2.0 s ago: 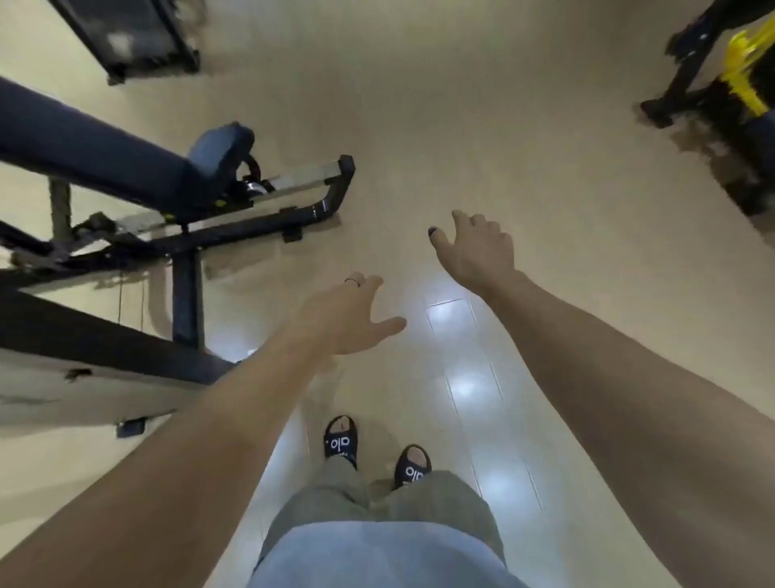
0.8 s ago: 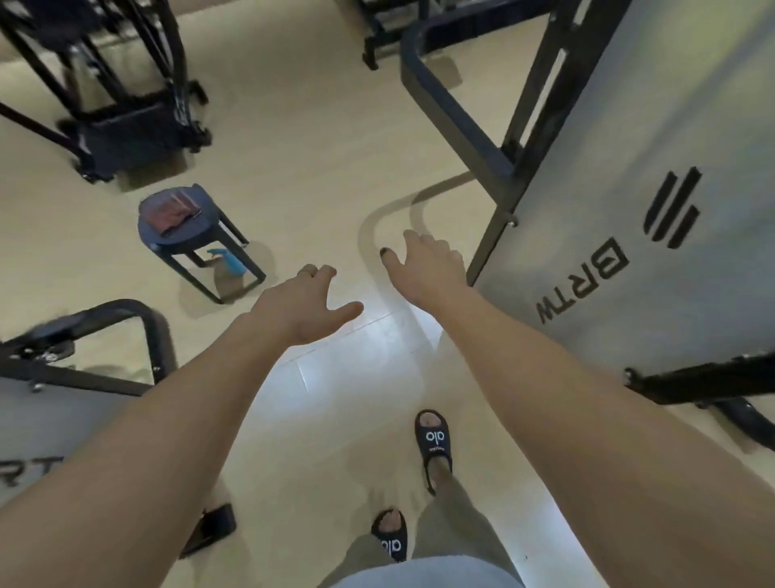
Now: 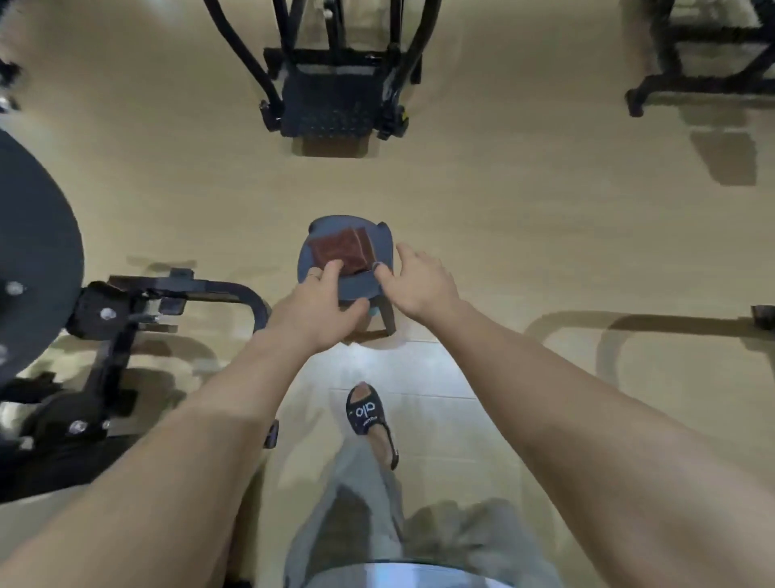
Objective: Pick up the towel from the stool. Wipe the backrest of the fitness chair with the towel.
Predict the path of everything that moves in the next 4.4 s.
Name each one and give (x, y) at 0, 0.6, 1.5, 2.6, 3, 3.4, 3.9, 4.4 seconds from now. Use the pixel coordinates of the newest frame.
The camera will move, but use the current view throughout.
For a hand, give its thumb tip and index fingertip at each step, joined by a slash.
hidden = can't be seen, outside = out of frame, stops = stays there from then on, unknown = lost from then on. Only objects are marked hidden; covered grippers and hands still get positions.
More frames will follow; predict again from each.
brown folded towel: (343, 251) (337, 248) (404, 15) outside outside outside outside outside
left hand: (366, 298)/(341, 264) (338, 249)/(311, 245) outside outside outside outside outside outside
right hand: (378, 265)/(396, 259) (340, 250)/(363, 234) (412, 9)/(421, 10) outside outside outside outside outside

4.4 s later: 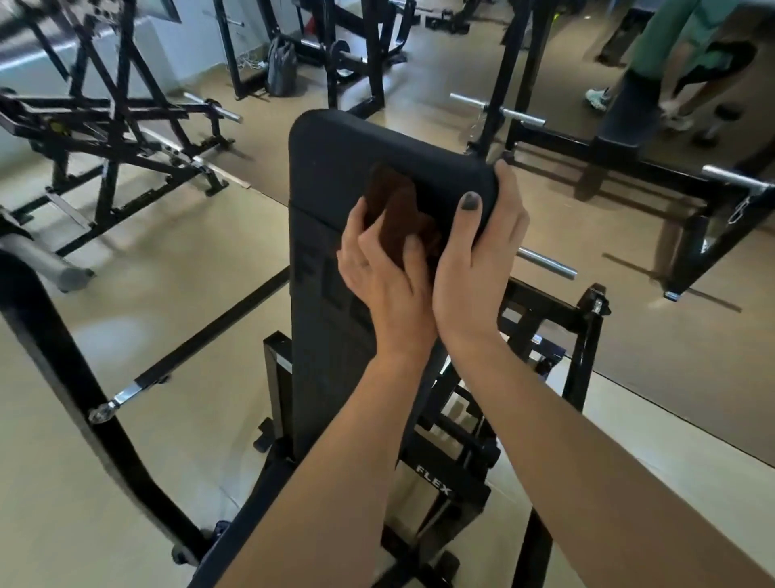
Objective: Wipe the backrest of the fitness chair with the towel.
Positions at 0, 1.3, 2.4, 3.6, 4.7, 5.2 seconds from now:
brown folded towel: (397, 218) (394, 140) (325, 163) (315, 255) (328, 281) (328, 331)
left hand: (412, 234)/(394, 215) (398, 102)/(377, 117) (311, 152)/(288, 139) (313, 262)/(306, 255) (316, 283)/(311, 282) (315, 332)/(311, 326)
right hand: (473, 200)/(502, 168) (488, 209)/(490, 173) (480, 221)/(496, 186) (446, 279)/(498, 240) (439, 299)/(486, 259) (429, 349)/(471, 307)

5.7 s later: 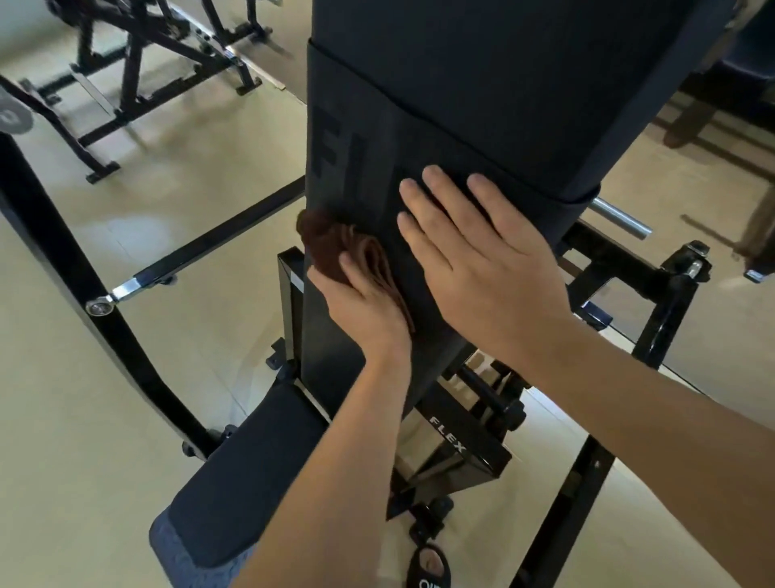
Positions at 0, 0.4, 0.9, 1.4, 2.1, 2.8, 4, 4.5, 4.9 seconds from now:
brown folded towel: (351, 261) (374, 281) (398, 309) (363, 327) (378, 374) (330, 358) (354, 380) (323, 377) (320, 400)
left hand: (329, 249)/(320, 245) (366, 282)/(357, 274) (401, 307)/(387, 299) (359, 323)/(350, 318) (371, 371)/(366, 361) (321, 353)/(318, 343) (355, 382)/(344, 372) (343, 403)/(328, 376) (324, 423)/(321, 383)
right hand: (430, 238)/(416, 192) (421, 242)/(409, 185) (420, 237)/(408, 186) (418, 238)/(401, 187) (342, 321)/(319, 275) (338, 322)/(312, 275) (325, 338)/(308, 296) (336, 428)/(304, 406) (314, 417)/(295, 385)

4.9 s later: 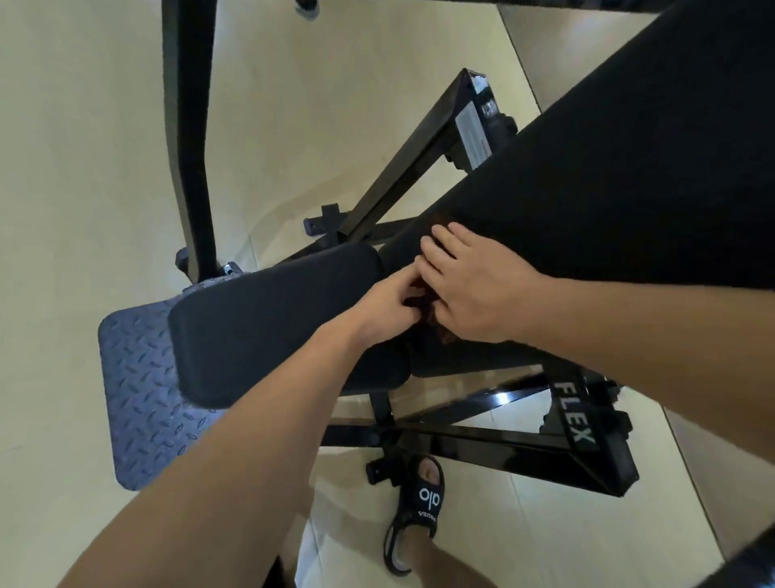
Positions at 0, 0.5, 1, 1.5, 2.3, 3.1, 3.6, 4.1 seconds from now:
brown folded towel: (436, 285) (417, 262) (414, 299) (407, 297) (394, 253) (422, 375) (442, 363) (521, 327)
left hand: (420, 316)/(437, 266) (343, 314)/(330, 268) (341, 312)/(328, 266) (343, 311)/(329, 265) (343, 311)/(328, 267) (343, 312)/(328, 268) (379, 404)/(363, 353) (521, 418)/(473, 297)
right hand: (429, 300)/(416, 248) (422, 286)/(403, 254) (412, 335)/(400, 317) (404, 287)/(378, 259) (398, 261)/(380, 244) (421, 354)/(407, 335) (465, 353)/(448, 330) (551, 338)/(570, 272)

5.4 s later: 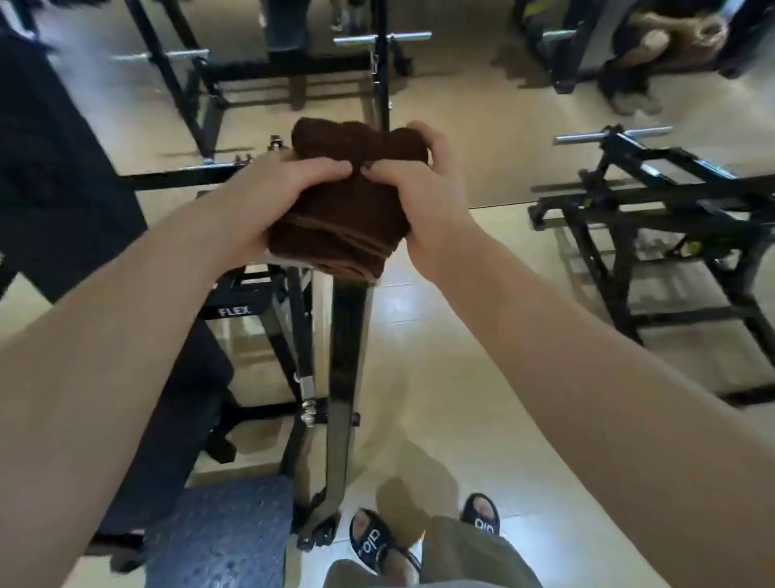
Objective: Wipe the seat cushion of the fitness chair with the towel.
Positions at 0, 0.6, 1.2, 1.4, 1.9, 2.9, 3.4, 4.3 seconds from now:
brown folded towel: (348, 200) (759, 258) outside outside outside outside outside outside
left hand: (351, 167)/(355, 171) outside outside outside outside outside outside outside
right hand: (365, 179)/(399, 132) outside outside outside outside outside outside outside

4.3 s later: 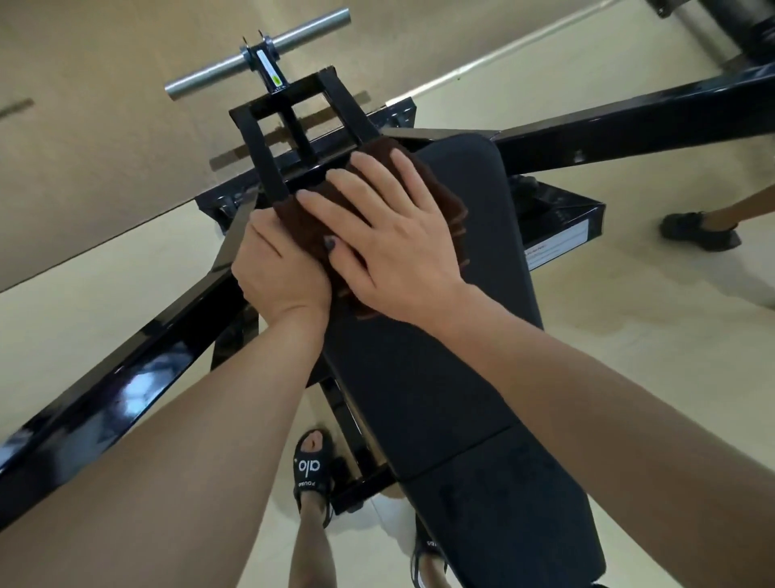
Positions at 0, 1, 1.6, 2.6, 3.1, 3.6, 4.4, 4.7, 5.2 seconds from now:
brown folded towel: (378, 224) (451, 174) (457, 185) (326, 267) (309, 246) (317, 274) (484, 286) (515, 364) (542, 410)
left hand: (256, 218)/(287, 228) (252, 232)/(284, 214) (256, 227)/(287, 216) (253, 321)/(236, 267) (232, 312)/(202, 277) (240, 303)/(205, 283) (398, 276)/(407, 209) (400, 277)/(409, 210) (491, 356)/(536, 312)
right hand: (334, 226)/(316, 186) (408, 141)/(410, 120) (432, 148)/(443, 121) (295, 304)/(270, 261) (253, 246)/(249, 224) (287, 300)/(252, 255) (472, 265)/(501, 225) (523, 331)/(561, 322) (545, 399)/(571, 378)

